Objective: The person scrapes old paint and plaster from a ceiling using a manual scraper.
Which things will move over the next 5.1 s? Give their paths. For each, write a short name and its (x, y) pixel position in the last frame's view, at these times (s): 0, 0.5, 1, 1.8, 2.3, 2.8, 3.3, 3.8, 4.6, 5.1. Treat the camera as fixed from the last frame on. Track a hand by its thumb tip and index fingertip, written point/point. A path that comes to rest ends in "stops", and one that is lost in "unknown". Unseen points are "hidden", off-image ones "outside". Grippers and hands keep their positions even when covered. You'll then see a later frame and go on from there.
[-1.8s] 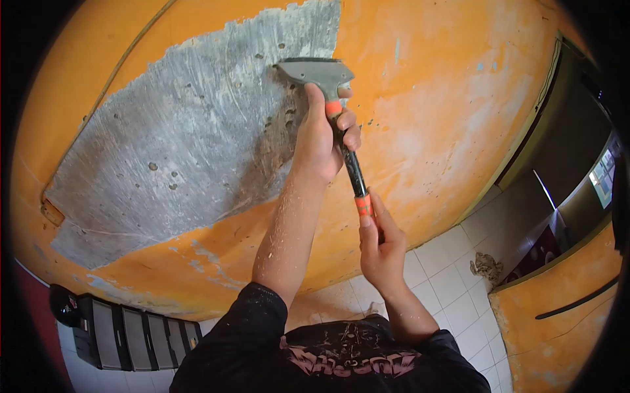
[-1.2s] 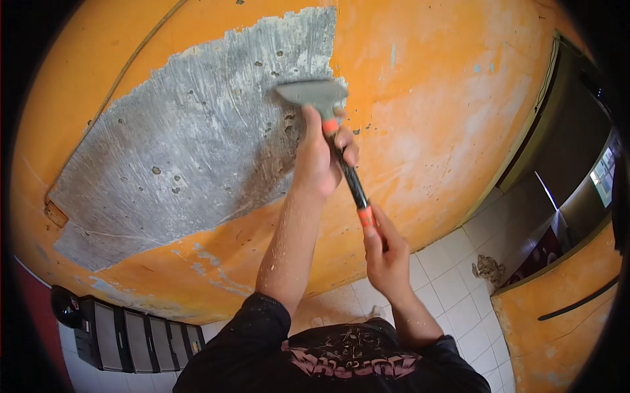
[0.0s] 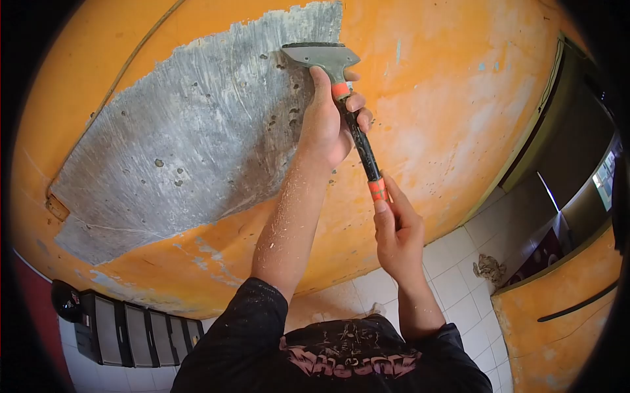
paint scraper with gray head and black-and-orange handle: (349, 118) (352, 124) (346, 122) (349, 115) (352, 91) (355, 77) (348, 131) (355, 127) (354, 100) (361, 107)
left hand: (309, 68)/(354, 80) (310, 74)/(352, 86) (306, 72)/(348, 84) (308, 67)/(354, 79) (310, 41)/(357, 56) (308, 25)/(358, 40) (311, 86)/(352, 100) (317, 77)/(360, 91) (316, 50)/(359, 63) (323, 57)/(363, 71)
right hand: (379, 204)/(383, 180) (384, 206)/(387, 182) (378, 204)/(381, 179) (381, 203)/(380, 180) (386, 180)/(385, 156) (392, 167)/(391, 145) (376, 211)/(377, 187) (384, 212)/(384, 187) (389, 186)/(388, 162) (388, 192)/(388, 168)

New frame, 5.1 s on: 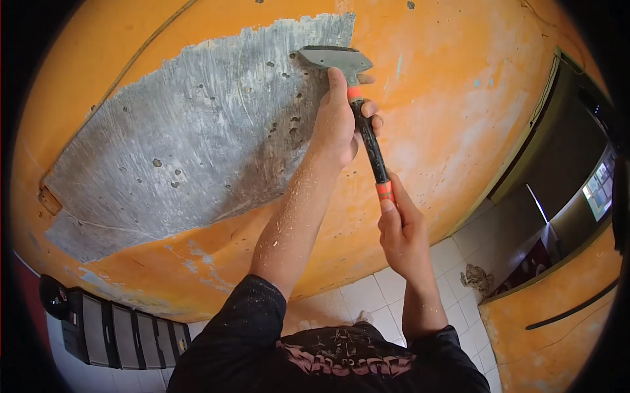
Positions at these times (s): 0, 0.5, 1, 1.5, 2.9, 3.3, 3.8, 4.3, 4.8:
paint scraper with gray head and black-and-orange handle: (362, 120) (366, 109) (363, 109) (355, 132) (354, 157) (351, 161) (358, 150) (362, 126) (368, 99)
left hand: (329, 69)/(366, 85) (332, 57)/(369, 74) (328, 59)/(366, 73) (323, 83)/(362, 91) (328, 108)/(361, 117) (324, 117)/(358, 121) (328, 103)/(363, 110) (331, 81)/(364, 95) (337, 52)/(367, 74)
right hand: (384, 203)/(385, 179) (390, 194)/(386, 171) (389, 190)/(382, 172) (380, 210)/(378, 186) (378, 222)/(374, 201) (377, 221)/(372, 202) (381, 216)/(375, 198) (386, 197)/(378, 179) (395, 179)/(388, 159)

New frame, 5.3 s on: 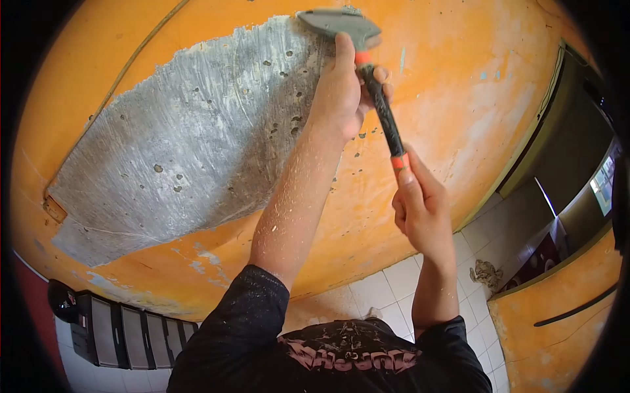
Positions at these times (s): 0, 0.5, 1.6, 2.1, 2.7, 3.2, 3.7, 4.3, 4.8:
paint scraper with gray head and black-and-orange handle: (373, 88) (367, 110) (362, 153) (363, 159) (372, 128) (372, 146) (368, 148) (385, 101) (381, 109)
left hand: (336, 37)/(365, 60) (335, 57)/(375, 68) (333, 105)/(365, 111) (337, 114)/(366, 121) (341, 86)/(363, 110) (341, 97)/(372, 111) (338, 94)/(373, 102) (345, 51)/(379, 66) (343, 63)/(379, 71)
right hand: (405, 168)/(392, 151) (396, 188)/(388, 168) (382, 224)/(375, 203) (386, 228)/(379, 209) (396, 205)/(387, 188) (398, 216)/(388, 199) (394, 211)/(382, 197) (414, 177)/(401, 162) (414, 185)/(402, 168)

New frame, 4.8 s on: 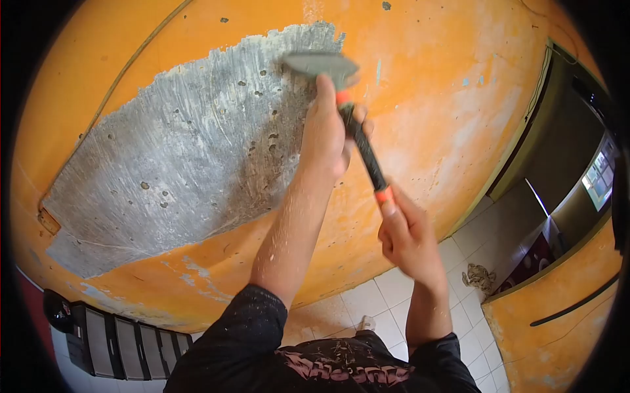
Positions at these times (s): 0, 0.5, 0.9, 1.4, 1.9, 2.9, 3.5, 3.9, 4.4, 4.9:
paint scraper with gray head and black-and-orange handle: (353, 125) (351, 130) (356, 121) (362, 96) (351, 123) (328, 230) (323, 242) stops
left hand: (315, 80)/(353, 85) (315, 83)/(355, 89) (321, 70)/(360, 76) (323, 48)/(363, 56) (316, 75)/(353, 81) (307, 202)/(332, 205) (301, 219)/(323, 220) (303, 213)/(325, 214) (302, 213)/(323, 215) (301, 214)/(320, 220)
right hand: (387, 200)/(376, 182) (381, 201)/(371, 185) (386, 193)/(375, 178) (397, 174)/(380, 170) (381, 195)/(368, 183) (342, 283)/(345, 262) (345, 279)/(334, 273) (343, 273)/(333, 264) stops

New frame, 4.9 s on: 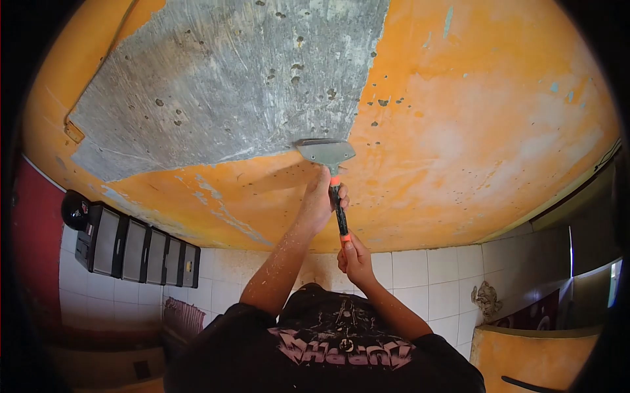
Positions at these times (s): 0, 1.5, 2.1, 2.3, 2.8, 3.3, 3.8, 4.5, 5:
paint scraper with gray head and black-and-orange handle: (338, 196) (341, 192) (345, 185) (348, 181) (346, 187) (351, 178) (351, 178) (351, 177) (351, 171)
left hand: (321, 164)/(342, 176) (323, 158)/(346, 168) (328, 148)/(350, 163) (330, 146)/(352, 160) (328, 152)/(351, 164) (330, 139)/(355, 155) (331, 137)/(351, 157) (329, 137)/(358, 151) (331, 130)/(355, 143)
right hand: (348, 240)/(339, 229) (351, 236)/(341, 224) (352, 234)/(343, 223) (357, 232)/(347, 222) (357, 236)/(347, 227) (363, 230)/(350, 220) (366, 232)/(355, 229) (367, 232)/(354, 218) (364, 231)/(347, 219)

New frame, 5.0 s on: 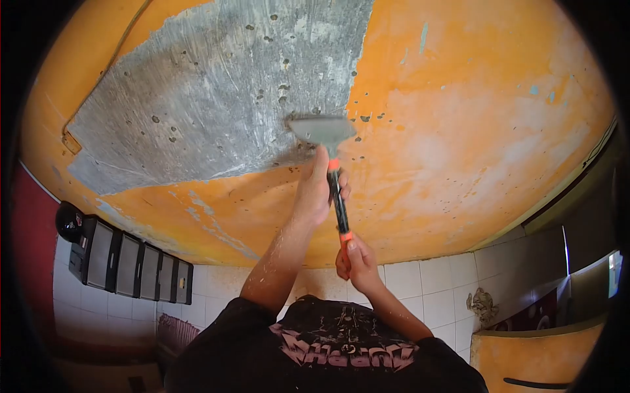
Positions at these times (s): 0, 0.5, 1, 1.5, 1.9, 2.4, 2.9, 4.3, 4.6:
paint scraper with gray head and black-and-orange handle: (337, 185) (339, 180) (340, 181) (344, 171) (346, 164) (341, 177) (347, 162) (350, 154) (347, 162)
left hand: (316, 147)/(339, 158) (318, 140)/(344, 155) (321, 140)/(343, 159) (325, 127)/(348, 144) (324, 120)/(347, 139) (321, 134)/(348, 147) (324, 114)/(352, 128) (328, 103)/(356, 116) (325, 114)/(352, 124)
right hand: (351, 242)/(335, 231) (353, 235)/(340, 224) (356, 238)/(341, 226) (358, 231)/(343, 219) (362, 225)/(346, 214) (359, 236)/(343, 227) (364, 229)/(347, 221) (367, 223)/(349, 217) (365, 229)/(348, 225)

